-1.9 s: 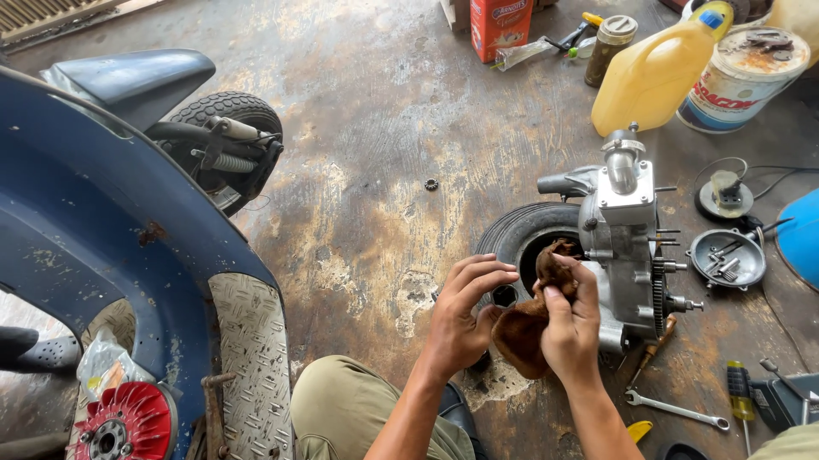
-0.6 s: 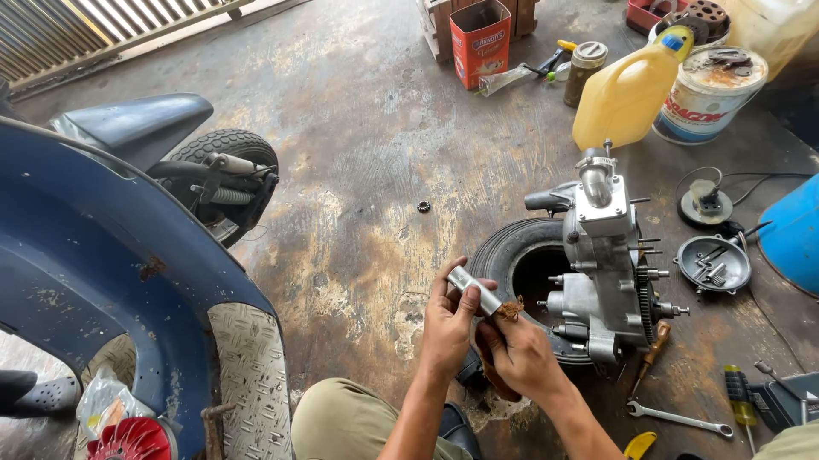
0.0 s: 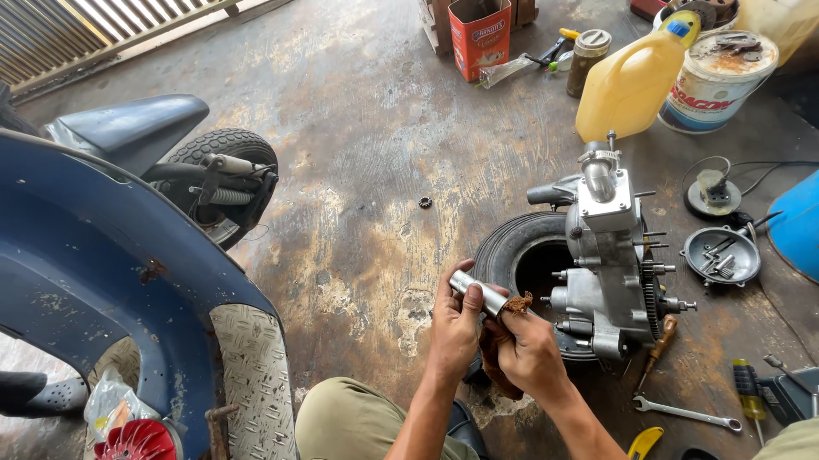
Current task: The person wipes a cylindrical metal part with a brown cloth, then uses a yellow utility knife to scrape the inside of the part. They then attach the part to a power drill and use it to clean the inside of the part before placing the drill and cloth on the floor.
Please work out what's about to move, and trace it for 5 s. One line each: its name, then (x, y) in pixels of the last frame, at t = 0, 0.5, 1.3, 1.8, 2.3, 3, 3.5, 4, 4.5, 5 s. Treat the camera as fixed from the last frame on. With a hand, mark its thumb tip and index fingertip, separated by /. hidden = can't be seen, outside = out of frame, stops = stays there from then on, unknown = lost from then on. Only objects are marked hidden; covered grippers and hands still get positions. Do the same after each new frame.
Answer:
cylindrical metal socket: (477, 293) (484, 293) (452, 281) (476, 298) (492, 304) (494, 299) (490, 311) (505, 302) (478, 303) (569, 341)
brown cloth: (500, 345) (505, 340) (525, 337) (519, 335) (521, 308) (519, 313) (547, 333) (563, 331) (590, 400) (716, 375)
left hand: (479, 288)/(472, 261) (481, 287)/(479, 266) (433, 271)/(437, 236) (458, 279)/(486, 263) (479, 288)/(505, 284) (482, 290)/(501, 293) (468, 284)/(502, 277) (515, 310)/(515, 281) (463, 279)/(478, 266) (609, 362)/(598, 335)
right hand: (497, 331)/(484, 306) (496, 321)/(493, 297) (553, 315)/(539, 297) (510, 325)/(513, 295) (496, 326)/(514, 278) (491, 325)/(501, 287) (566, 292)/(542, 274) (580, 299)/(549, 287) (525, 358)/(526, 352) (759, 310)/(722, 286)

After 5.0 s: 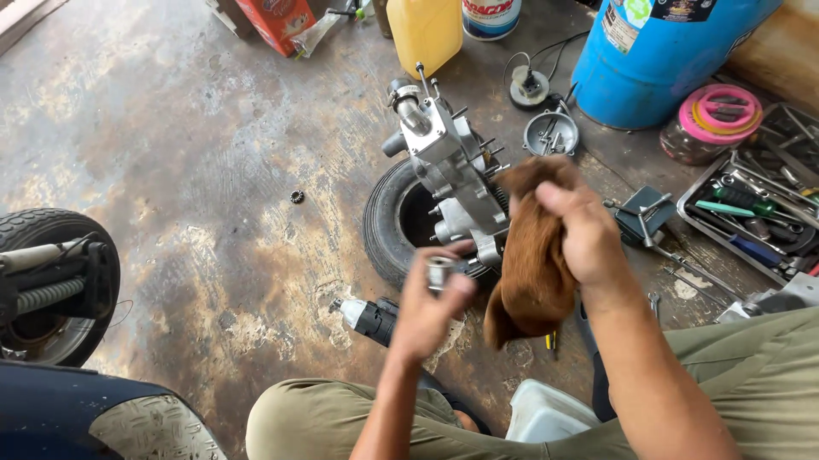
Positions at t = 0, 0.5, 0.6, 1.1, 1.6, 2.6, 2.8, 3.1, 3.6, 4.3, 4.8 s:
cylindrical metal socket: (438, 275) (408, 265) (398, 265) (320, 288) (312, 291) (339, 279) (347, 279) (356, 279) (371, 275) (479, 257) (482, 275)
brown cloth: (531, 253) (451, 267) (443, 263) (387, 198) (391, 243) stops
left hand: (472, 277)/(461, 257) (435, 270)/(418, 245) (423, 266)/(408, 244) (321, 268)/(307, 267) (309, 272)/(300, 267) (332, 260)/(333, 255) (333, 257)/(340, 254) (340, 257)/(351, 254) (365, 255)/(380, 246) (455, 226)/(487, 228) (477, 245)/(486, 241)
right hand: (544, 185)/(516, 176) (461, 301)/(469, 249) (446, 300)/(445, 249) (390, 226)/(388, 191) (404, 267)/(388, 245) (389, 262)/(380, 236) (394, 279)/(394, 266) (441, 304)/(443, 292) (534, 297)/(527, 274) (669, 194)/(668, 165) (643, 193)/(641, 168)

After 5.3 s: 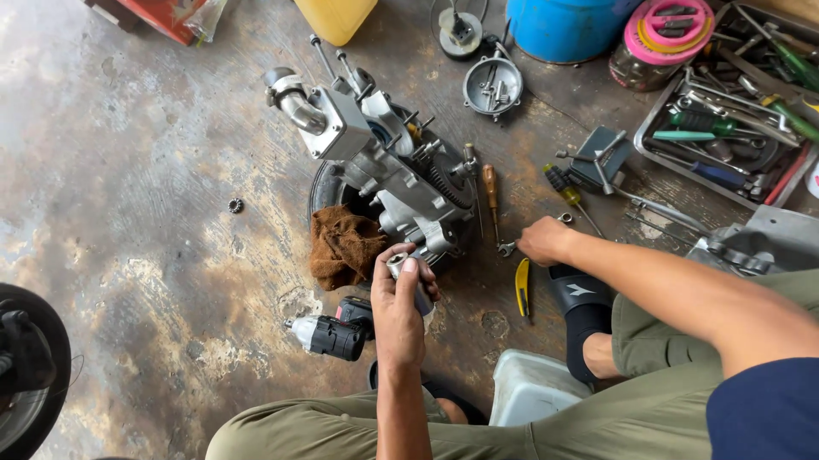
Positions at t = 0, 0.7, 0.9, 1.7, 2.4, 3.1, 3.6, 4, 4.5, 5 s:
cylindrical metal socket: (413, 284) (408, 279) (424, 273) (436, 276) (431, 277) (433, 277) (423, 278) (413, 294) (387, 319) (369, 345)
yellow utility knife: (522, 287) (522, 287) (522, 287) (522, 287) (522, 287) (522, 287) (522, 287) (509, 319) (516, 285) (384, 335)
left hand: (408, 261)/(410, 248) (398, 260)/(404, 251) (423, 256)/(428, 249) (426, 254)/(439, 237) (420, 253)/(435, 245) (424, 252)/(436, 246) (412, 252)/(424, 246) (387, 279)/(411, 256) (386, 308)/(395, 281) (338, 338)/(360, 282)
right hand: (528, 247)/(533, 245) (535, 238)/(536, 236) (524, 253)/(527, 249) (522, 251)/(528, 249) (545, 231)/(551, 232) (587, 263)/(593, 260) (535, 257)/(527, 244) (517, 304)/(513, 304) (554, 278)/(537, 258) (482, 284)/(421, 251)

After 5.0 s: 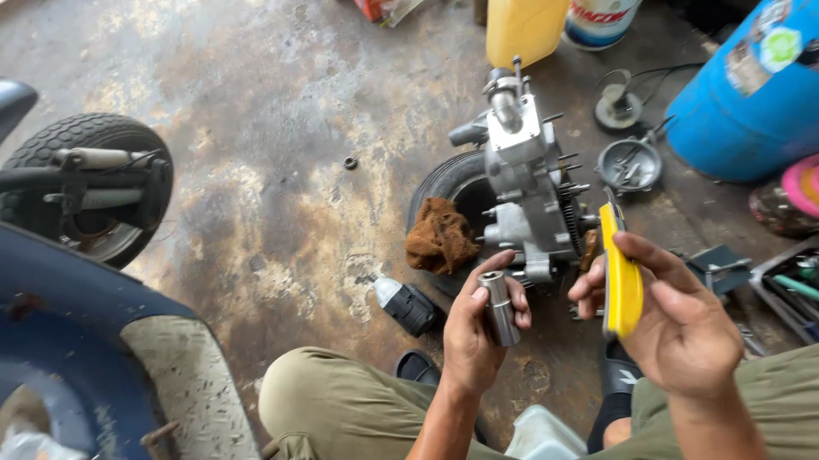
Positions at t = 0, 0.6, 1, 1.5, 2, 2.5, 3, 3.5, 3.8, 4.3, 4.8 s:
cylindrical metal socket: (499, 308) (499, 298) (506, 296) (507, 301) (501, 299) (493, 299) (470, 289) (459, 288) (450, 287) (411, 285) (452, 295)
yellow utility knife: (621, 272) (592, 299) (599, 302) (606, 266) (600, 271) (602, 255) (586, 253) (578, 258) (589, 252) (607, 257) (601, 285)
left hand: (480, 288)/(511, 254) (477, 291)/(484, 265) (489, 290)/(494, 265) (489, 287)/(500, 270) (490, 288)/(495, 271) (477, 288)/(482, 265) (506, 285)/(478, 260) (490, 281)/(467, 262) (474, 276)/(456, 261) (410, 267)/(407, 257) (412, 271)/(454, 249)
right hand: (659, 292)/(619, 241) (559, 304)/(549, 269) (533, 302)/(541, 277) (551, 286)/(542, 267) (539, 289)/(534, 272) (555, 278)/(544, 267) (545, 277)/(535, 268) (532, 279)/(522, 274) (547, 271)/(536, 262) (561, 266)/(554, 251) (552, 286)/(553, 257)

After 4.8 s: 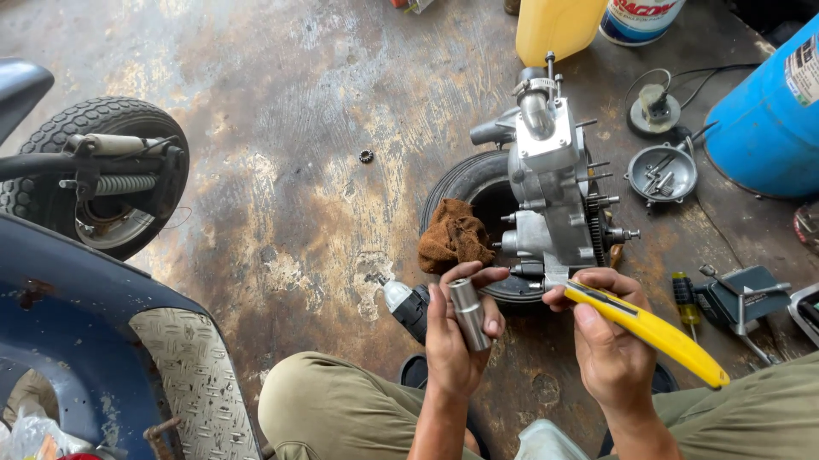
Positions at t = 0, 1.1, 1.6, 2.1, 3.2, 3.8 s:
cylindrical metal socket: (470, 314) (485, 310) (500, 307) (499, 315) (516, 311) (516, 313)
yellow utility knife: (645, 327) (652, 322) (637, 326) (632, 329) (625, 337) (632, 322)
left hand: (428, 286)/(474, 264) (512, 302)/(509, 294) (504, 293)/(518, 273) (468, 287)/(510, 280) (510, 311)/(518, 283) (507, 309)/(517, 284)
right hand: (581, 313)/(585, 281) (590, 306)/(589, 277) (582, 307)/(585, 275) (573, 309)/(574, 284) (552, 320)/(547, 299) (563, 310)/(554, 295)

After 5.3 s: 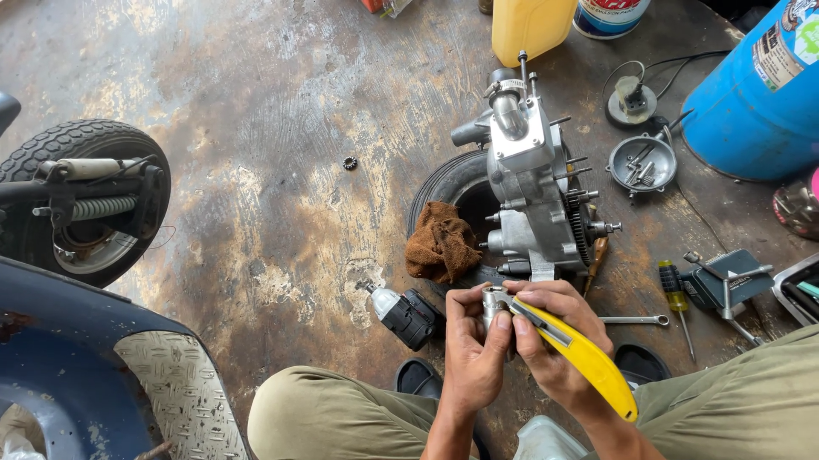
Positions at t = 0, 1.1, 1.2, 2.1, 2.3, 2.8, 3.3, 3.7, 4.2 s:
cylindrical metal socket: (496, 312) (477, 310) (478, 319) (491, 312) (496, 315) stops
yellow utility knife: (577, 350) (615, 335) (617, 337) (628, 336) (627, 340) (621, 355) (600, 362) (597, 366) (594, 366)
left hand: (504, 319)/(490, 292) (494, 302)/(496, 291) (453, 294)/(494, 282) (516, 322)/(493, 292) (519, 327)/(500, 294) (521, 328)/(500, 294) (517, 330)/(504, 292) stops
right hand: (513, 323)/(520, 298) (559, 304)/(564, 278) (561, 302)/(567, 279) (573, 309)/(567, 282) (569, 314)/(563, 289) (546, 328)/(545, 307) (521, 331)/(528, 306) stops

